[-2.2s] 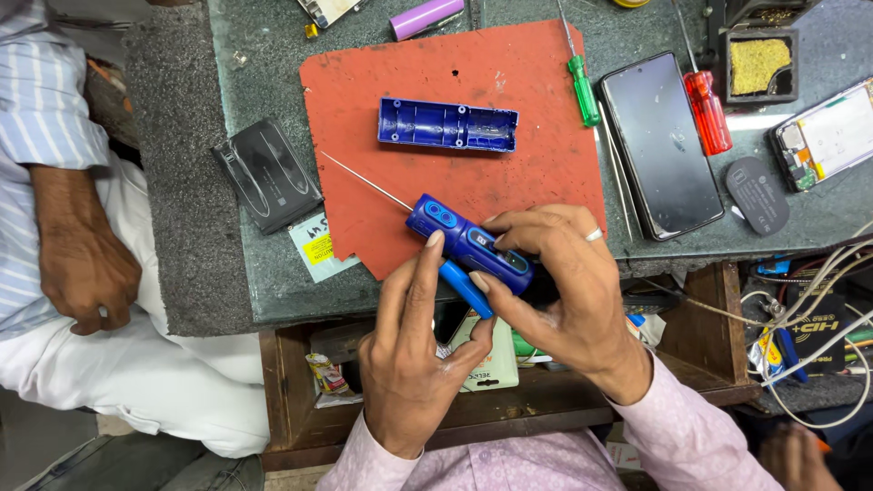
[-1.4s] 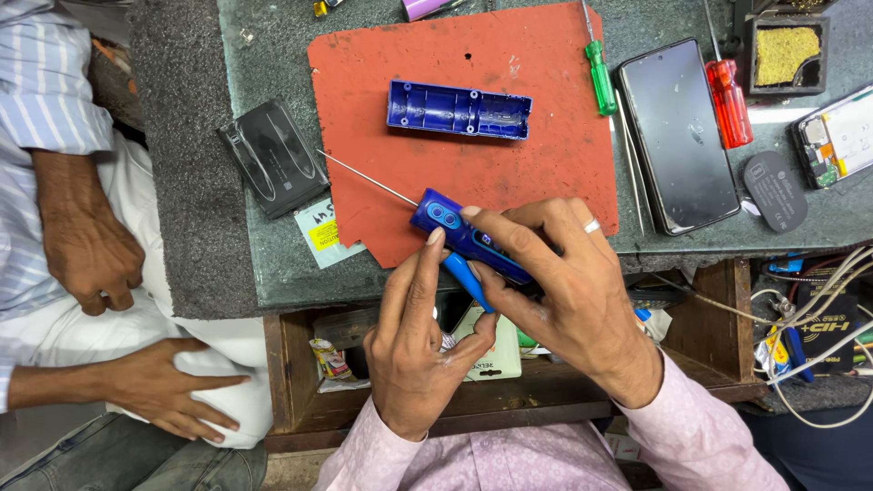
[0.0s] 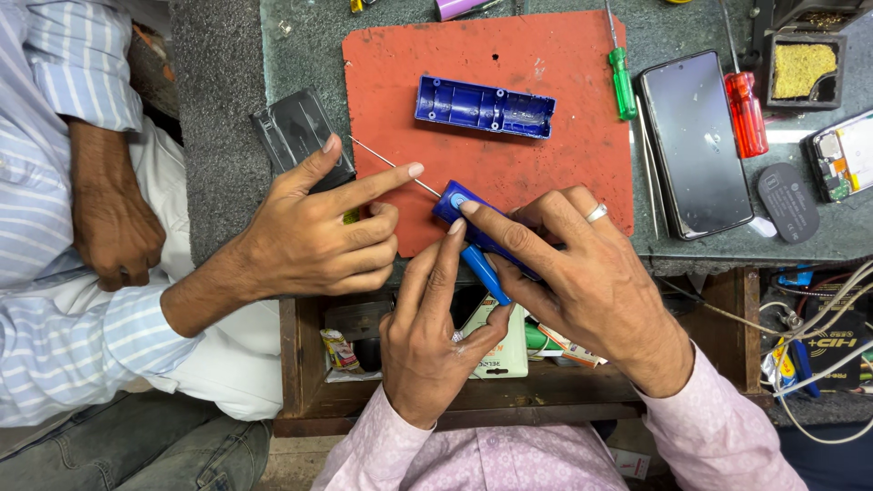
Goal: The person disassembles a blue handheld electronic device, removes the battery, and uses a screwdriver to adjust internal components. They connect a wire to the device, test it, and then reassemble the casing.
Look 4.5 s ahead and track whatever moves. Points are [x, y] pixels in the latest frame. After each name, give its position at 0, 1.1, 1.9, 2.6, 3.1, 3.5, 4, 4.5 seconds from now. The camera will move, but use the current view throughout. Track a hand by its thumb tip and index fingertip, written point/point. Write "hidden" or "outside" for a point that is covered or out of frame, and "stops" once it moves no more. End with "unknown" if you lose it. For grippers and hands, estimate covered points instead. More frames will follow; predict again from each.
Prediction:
light blue cylindrical battery: [484, 274] [478, 273] [484, 274] [479, 278] [462, 260] [455, 253] stops
left hand: [506, 305]/[453, 223] [504, 305]/[447, 220] [506, 305]/[452, 222] [493, 302]/[460, 222] [474, 297]/[441, 188] [469, 286]/[441, 178] [470, 288]/[438, 182] [468, 285]/[432, 183]

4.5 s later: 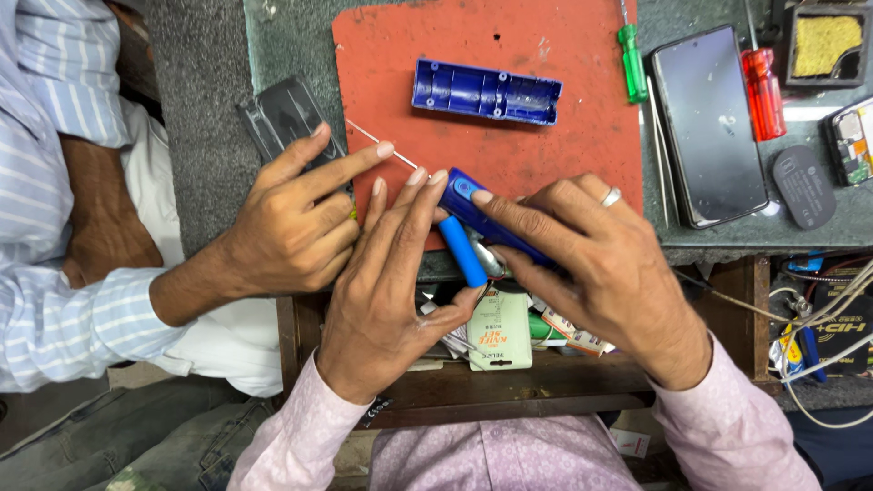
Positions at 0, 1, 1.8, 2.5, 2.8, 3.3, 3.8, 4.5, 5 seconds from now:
light blue cylindrical battery: [462, 252] [461, 259] [463, 257] [466, 256] [465, 254] [463, 257] [469, 265] [475, 270] [475, 271]
left hand: [476, 286]/[436, 179] [477, 290]/[437, 188] [477, 288]/[445, 187] [479, 283]/[449, 185] [479, 281]/[449, 184] [476, 287]/[447, 188] [479, 294]/[453, 198] [485, 301]/[449, 207] [493, 297]/[444, 222]
right hand: [501, 258]/[481, 192] [499, 264]/[531, 237] [503, 264]/[528, 236] [502, 263]/[533, 236] [501, 261]/[525, 220] [500, 265]/[482, 200] [500, 267]/[485, 204] stops

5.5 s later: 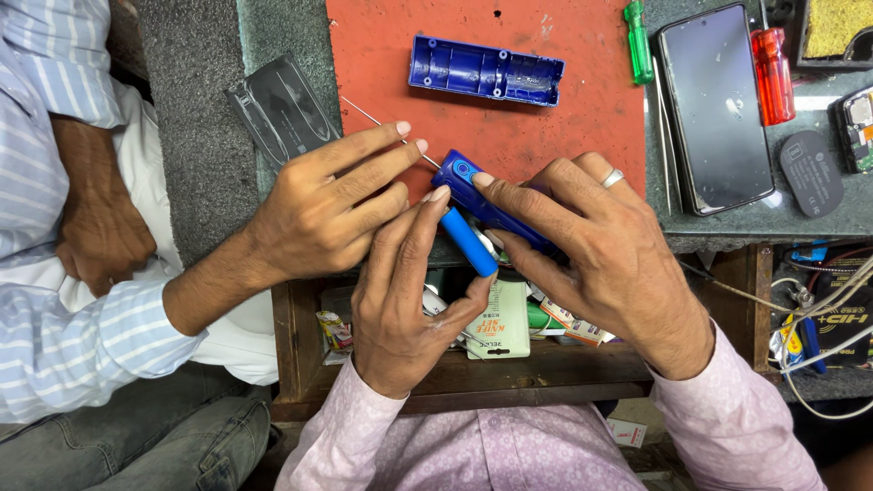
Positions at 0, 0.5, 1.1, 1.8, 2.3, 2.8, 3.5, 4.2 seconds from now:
blue handheld device with motor and metal shaft: [480, 198] [480, 197] [483, 195] [485, 186] stops
light blue cylindrical battery: [469, 243] [469, 239] [471, 233] [474, 225] [479, 221] stops
left hand: [486, 271]/[436, 195] [483, 258]/[434, 184] [399, 205]/[396, 185] [402, 199]/[405, 170] [405, 187]/[407, 163] [407, 167]/[400, 162] [408, 182]/[401, 164] [405, 194]/[405, 170]
right hand: [500, 242]/[482, 175] [500, 241]/[482, 175] [500, 235]/[484, 169] [509, 229]/[488, 153] [513, 223]/[494, 152] [511, 222]/[493, 149] [510, 217]/[494, 146] [510, 223]/[495, 153]

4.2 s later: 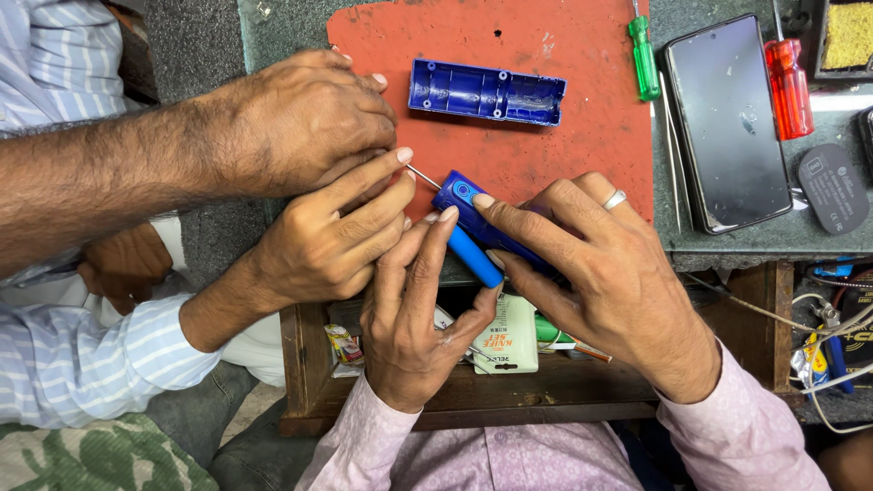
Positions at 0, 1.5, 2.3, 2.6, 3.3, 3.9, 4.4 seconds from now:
blue handheld device with motor and metal shaft: [483, 220] [531, 276] [493, 357] [493, 357] [461, 370] [445, 366] [434, 343]
light blue cylindrical battery: [475, 256] [484, 242] [576, 83] [549, 87] stops
left hand: [397, 231]/[396, 208] [528, 354]/[475, 311] [606, 150]/[634, 96] unknown
right hand: [501, 266]/[482, 198] [578, 283]/[571, 259] outside outside outside outside outside

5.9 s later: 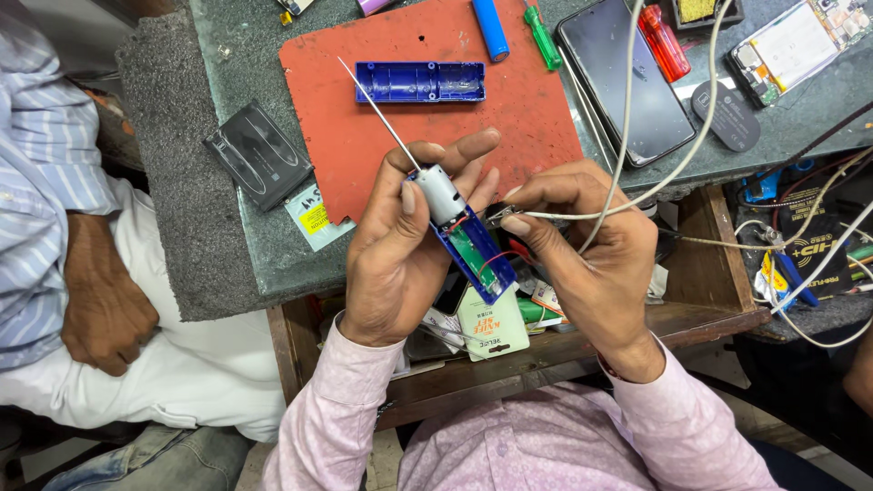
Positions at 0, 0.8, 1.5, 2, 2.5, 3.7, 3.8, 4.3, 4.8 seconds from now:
blue handheld device with motor and metal shaft: [461, 235] [467, 232] [469, 215] [476, 218] [478, 213] [454, 197] [456, 199] [468, 205] [480, 211]
white lead with black alligator clip: [546, 215] [542, 251] [529, 266] [533, 263] [541, 262] [502, 247] [502, 251] [512, 253] [525, 266]
white lead with red alligator clip: [593, 235] [582, 267] [574, 280] [564, 271] [567, 279] [503, 369] [456, 404] [555, 416] [585, 435]
left hand: [412, 186]/[444, 153] [425, 187]/[448, 159] [453, 224]/[439, 185] [479, 241]/[457, 196] [459, 217]/[452, 172] [405, 190]/[414, 138] [409, 191]/[420, 139] [429, 194]/[441, 130] [437, 191]/[452, 142]
right hand: [512, 222]/[520, 203] [497, 242]/[516, 220] [486, 260]/[509, 235] [498, 252]/[510, 230] [512, 273]/[531, 231] [526, 429]/[536, 408] [507, 443]/[495, 419] [559, 477]/[557, 467] outside

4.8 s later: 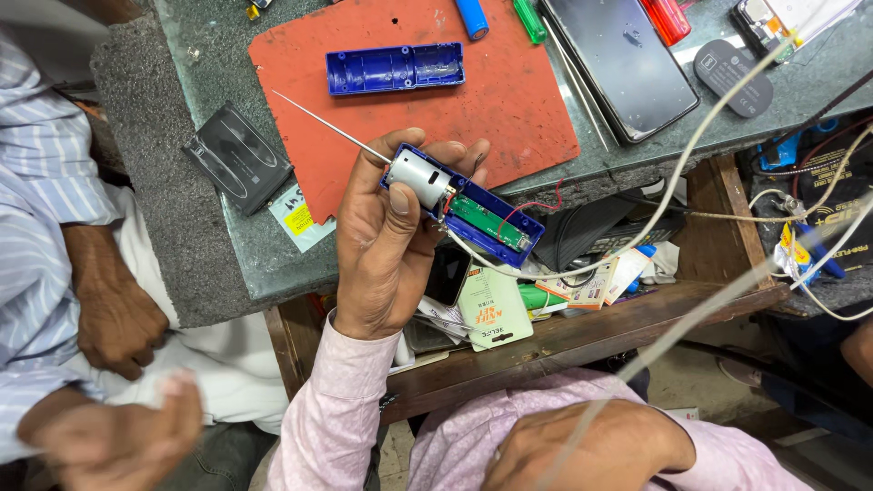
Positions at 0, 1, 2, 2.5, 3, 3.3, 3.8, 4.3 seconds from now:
white lead with black alligator clip: [494, 266] [494, 238] [476, 224] [475, 225] [482, 230] [485, 227] [482, 223] [488, 233]
white lead with red alligator clip: [580, 430] [605, 368] [513, 223] [505, 210] [496, 207] stops
left hand: [399, 191]/[417, 135] [417, 183]/[426, 138] [436, 221]/[445, 173] [446, 226]/[443, 182] [451, 231]/[437, 186] [455, 232]/[444, 185] [466, 230]/[451, 182] [436, 217]/[428, 160]
right hand: outside/[559, 489] [565, 407]/[546, 371] [530, 228]/[533, 205] [524, 217]/[520, 191] [522, 204]/[513, 190] [513, 199]/[507, 189] [523, 201]/[506, 187] [495, 244]/[524, 131]

